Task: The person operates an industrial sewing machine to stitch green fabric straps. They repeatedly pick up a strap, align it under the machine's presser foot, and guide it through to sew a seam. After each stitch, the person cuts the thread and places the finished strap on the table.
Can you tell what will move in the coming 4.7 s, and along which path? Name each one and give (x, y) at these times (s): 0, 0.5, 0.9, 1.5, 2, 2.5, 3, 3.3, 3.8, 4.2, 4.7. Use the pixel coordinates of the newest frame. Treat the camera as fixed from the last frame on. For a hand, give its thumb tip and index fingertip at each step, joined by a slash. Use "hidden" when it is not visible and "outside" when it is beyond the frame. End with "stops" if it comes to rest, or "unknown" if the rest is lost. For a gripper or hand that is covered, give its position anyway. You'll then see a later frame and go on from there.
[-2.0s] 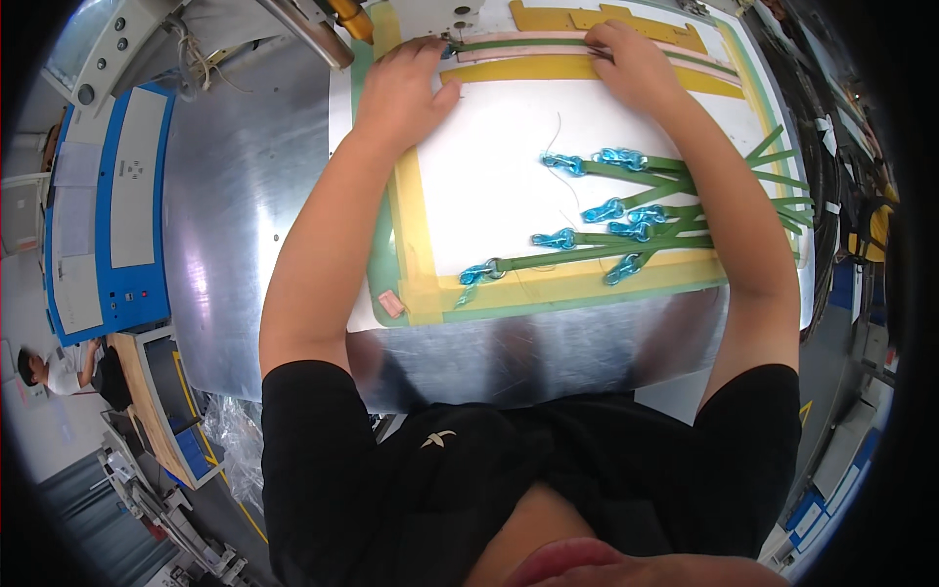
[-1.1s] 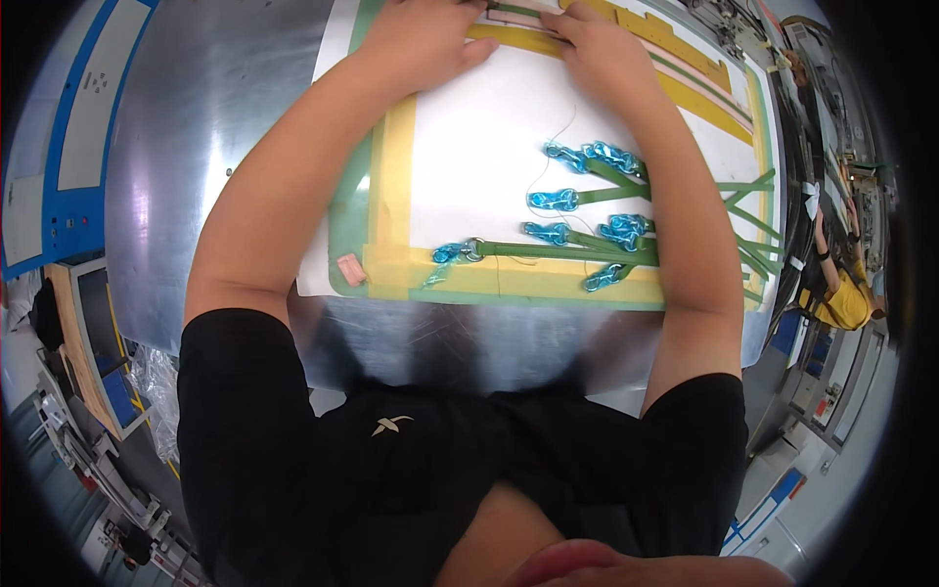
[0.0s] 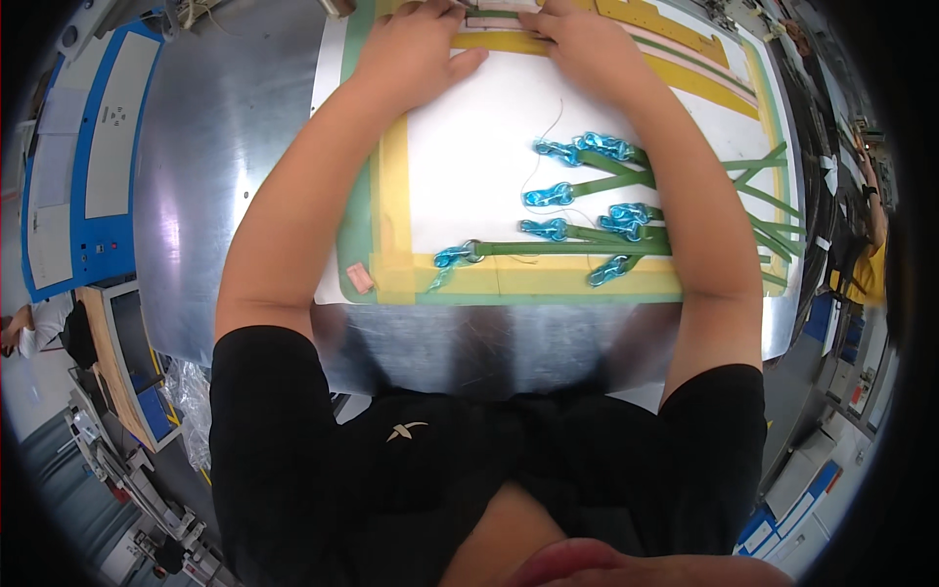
green strap with blue clasp: (634, 38) (631, 37) (626, 34) (618, 29) (608, 22) (598, 18) (604, 15) (594, 13) (587, 12) (589, 11) (563, 5)
left hand: (475, 52)/(456, 11) (478, 56)/(454, 15) (476, 51)/(455, 10) (489, 51)/(466, 19) (544, 62)/(499, 12) (576, 70)/(525, 13) (584, 66)/(537, 12) (584, 63)/(543, 7) (592, 62)/(549, 7) (605, 67)/(564, 10) (645, 81)/(604, 21)
right hand: (546, 37)/(536, 27) (558, 41)/(527, 17) (551, 39)/(526, 19) (649, 52)/(621, 31) (649, 53)/(620, 31) (635, 46)/(606, 24) (670, 55)/(638, 30) (715, 74)/(689, 49) (739, 86)/(714, 62) (730, 83)/(713, 63) (721, 79)/(700, 59)

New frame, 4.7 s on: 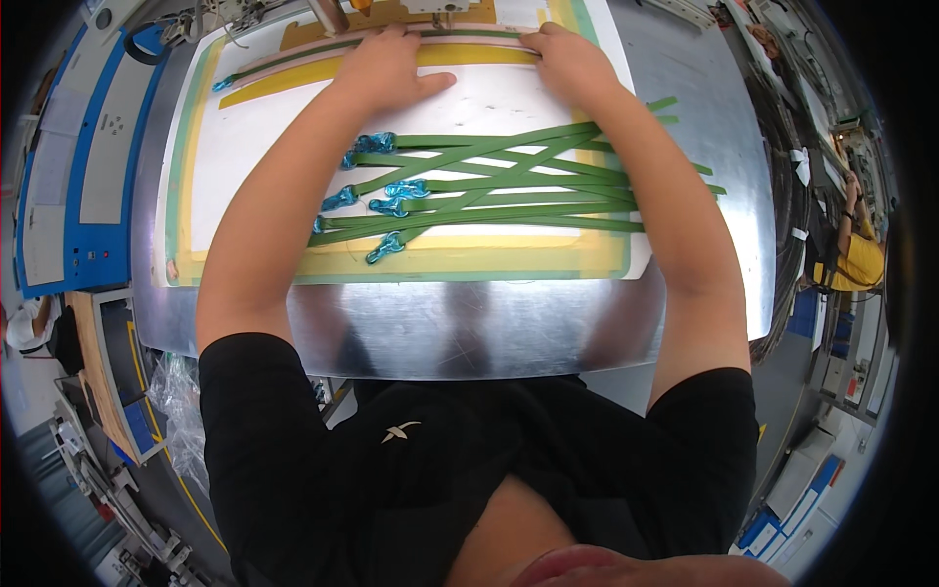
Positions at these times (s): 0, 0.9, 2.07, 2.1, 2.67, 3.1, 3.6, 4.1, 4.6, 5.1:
green strap with blue clasp: (367, 38) (365, 41) hidden hidden (326, 44) (273, 155) (270, 183) (294, 195) (660, 85) (719, 91)
black thread snips: hidden (516, 57) (509, 65) (508, 65) (520, 63) (489, 51) (460, 60) (475, 66) (693, 145) (738, 147)
left hand: (446, 79)/(414, 38) (479, 76)/(447, 37) (218, 85)/(201, 81) (216, 86)/(198, 82) (167, 97)/(164, 116) (136, 278)/(153, 292) (143, 311)/(163, 329) (160, 288)/(180, 302) (539, 192)/(510, 176) (522, 193)/(507, 156)
right hand: (547, 53)/(527, 41) (519, 56)/(506, 47) (513, 66)/(496, 50) (512, 66)/(495, 51) (511, 69)/(503, 50) (496, 62)/(492, 42) (480, 62)/(466, 51) (451, 79)/(453, 72) (716, 76)/(618, 31) (759, 90)/(721, 34)

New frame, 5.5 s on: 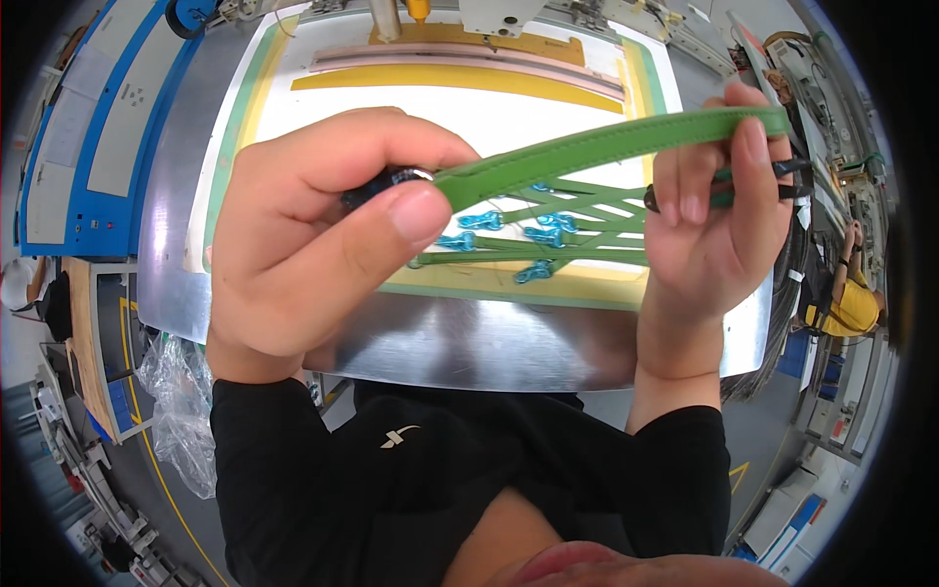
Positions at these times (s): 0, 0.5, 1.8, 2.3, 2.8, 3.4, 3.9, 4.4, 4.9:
green strap with blue clasp: (682, 128) (688, 136) (463, 121) (465, 102) (427, 117) (468, 126) (475, 140) (450, 167) (425, 181)
bunch of green straps with blue clasps: (594, 227) (594, 227) (715, 265) (640, 231) (486, 225) stops
black thread snips: (726, 186) (739, 194) hidden hidden (562, 246) (566, 177) (549, 178) (543, 202) (532, 224)
left hand: (439, 202)/(464, 168) (394, 202)/(428, 162) (209, 88)/(240, 77) (225, 43)/(254, 33) (344, 126)/(353, 72) (233, 41)/(394, 24) (356, 17)/(481, 80) (365, 38)/(421, 58) (274, 22)/(340, 12)
right hand: (756, 140)/(722, 75) (773, 153)/(746, 87) (706, 298)/(727, 226) (606, 254)/(637, 208) (456, 225)/(471, 140) (483, 164)/(466, 185) (468, 156)/(443, 167) (458, 209)/(426, 194) (450, 241)/(424, 220)

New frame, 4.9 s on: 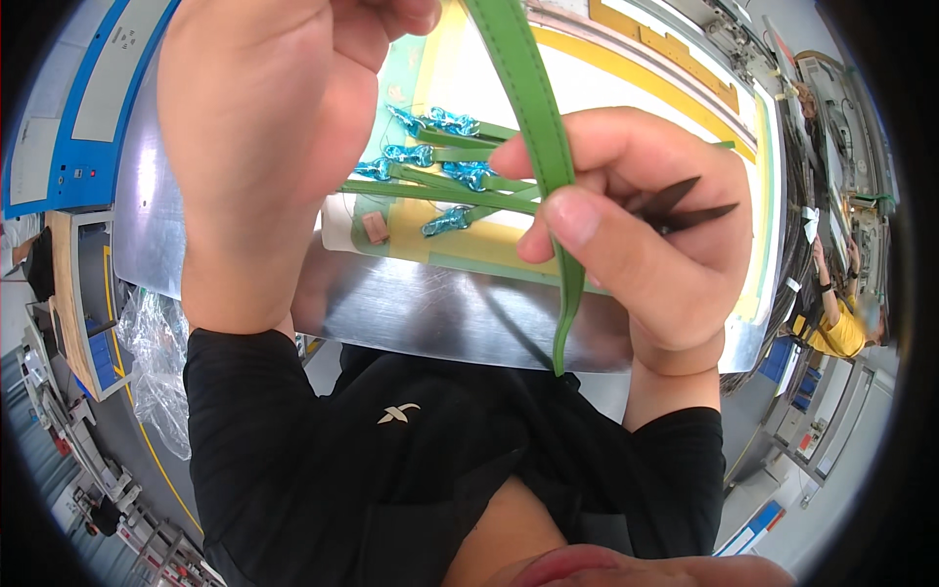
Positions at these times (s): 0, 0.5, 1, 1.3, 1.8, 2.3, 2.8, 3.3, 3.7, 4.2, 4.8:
green strap with blue clasp: (543, 129) (548, 117) (507, 110) (486, 90) (419, 69) (396, 78) (399, 95) (438, 74) (462, 70) (470, 63) (487, 15)
black thread snips: (663, 214) (666, 203) (657, 201) (660, 201) (684, 180) (737, 190) (774, 200) (838, 219) (853, 226) (855, 235) (862, 226)
right hand: (562, 214)/(512, 178) (568, 205)/(521, 175) (566, 209)/(520, 171) (574, 209)/(531, 169) (594, 196)/(556, 138) (669, 238)/(613, 145) (718, 247)/(667, 149) (815, 256)/(762, 139) (814, 243)/(796, 135) (813, 249)/(808, 137) (824, 213)/(815, 134)

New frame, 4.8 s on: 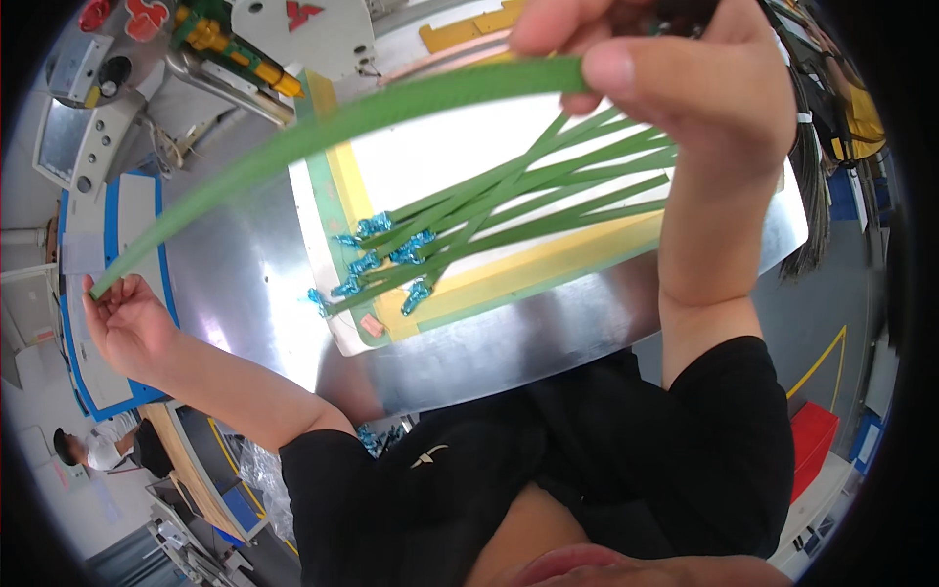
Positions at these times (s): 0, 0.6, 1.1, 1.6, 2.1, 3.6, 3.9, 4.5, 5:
green strap with blue clasp: (359, 117) (475, 252) (486, 236) (504, 236) (455, 249) stops
green strap with blue clasp: hidden (516, 162) (516, 162) (519, 173) (480, 132) (521, 69) (524, 47) stops
black thread snips: (678, 18) (712, 149) (697, 148) (683, 145) (645, 153) (447, 84) (435, 70) (429, 75) (429, 77)
left hand: (85, 302)/(88, 280) (295, 329)/(291, 321) (284, 311)/(292, 302) (375, 234)/(367, 211) (331, 171)/(330, 169) (413, 120)/(381, 86) (387, 109)/(382, 85) (364, 109)/(383, 86) (366, 110)/(388, 87)
right hand: (605, 71)/(523, 13) (689, 167)/(681, 162) (671, 163)/(670, 162) (654, 153)/(656, 150) (615, 152)/(614, 140) (441, 88)/(429, 80) (430, 74)/(417, 70) (430, 75)/(411, 78) (431, 75)/(413, 81)

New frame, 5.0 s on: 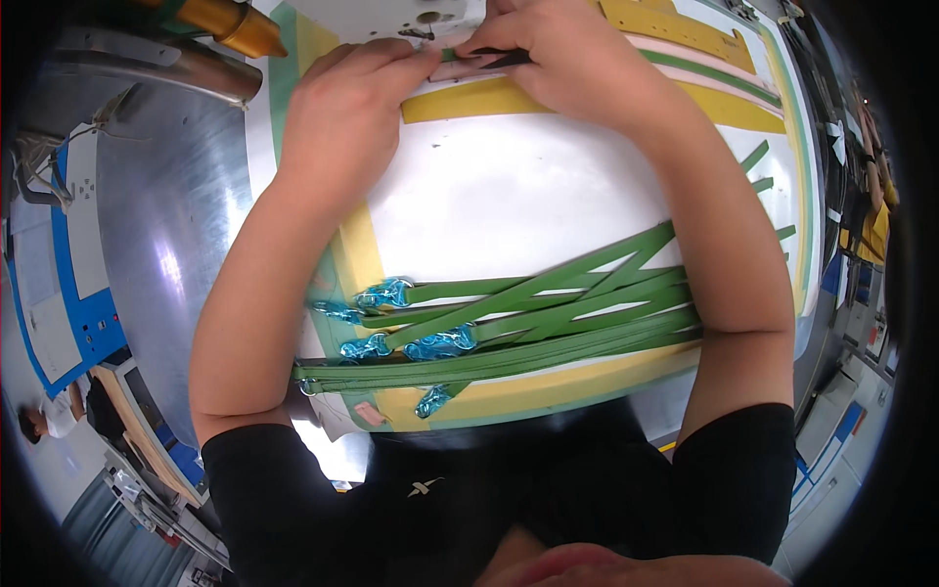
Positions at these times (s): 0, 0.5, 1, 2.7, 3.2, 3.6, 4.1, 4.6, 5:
green strap with blue clasp: (624, 53) (621, 52) (597, 48) (604, 41) (616, 46) (609, 37) (615, 36) (612, 44) (605, 44)
black thread snips: (506, 57) (497, 73) hidden hidden (518, 93) (496, 83) (494, 87) stops
left hand: (386, 81)/(432, 52) (385, 88)/(431, 53) (394, 88)/(433, 54) (376, 87)/(421, 46) (364, 103)/(416, 61) (359, 103)/(372, 73) (422, 107)/(416, 47) (411, 93)/(413, 44) (412, 91)/(414, 45)
right hand: (512, 57)/(476, 54) (499, 65)/(475, 54) (484, 32)/(497, 15) (769, 90)/(782, 81) (505, 90)/(499, 60) (504, 84)/(488, 50) (503, 81)/(493, 57) stops

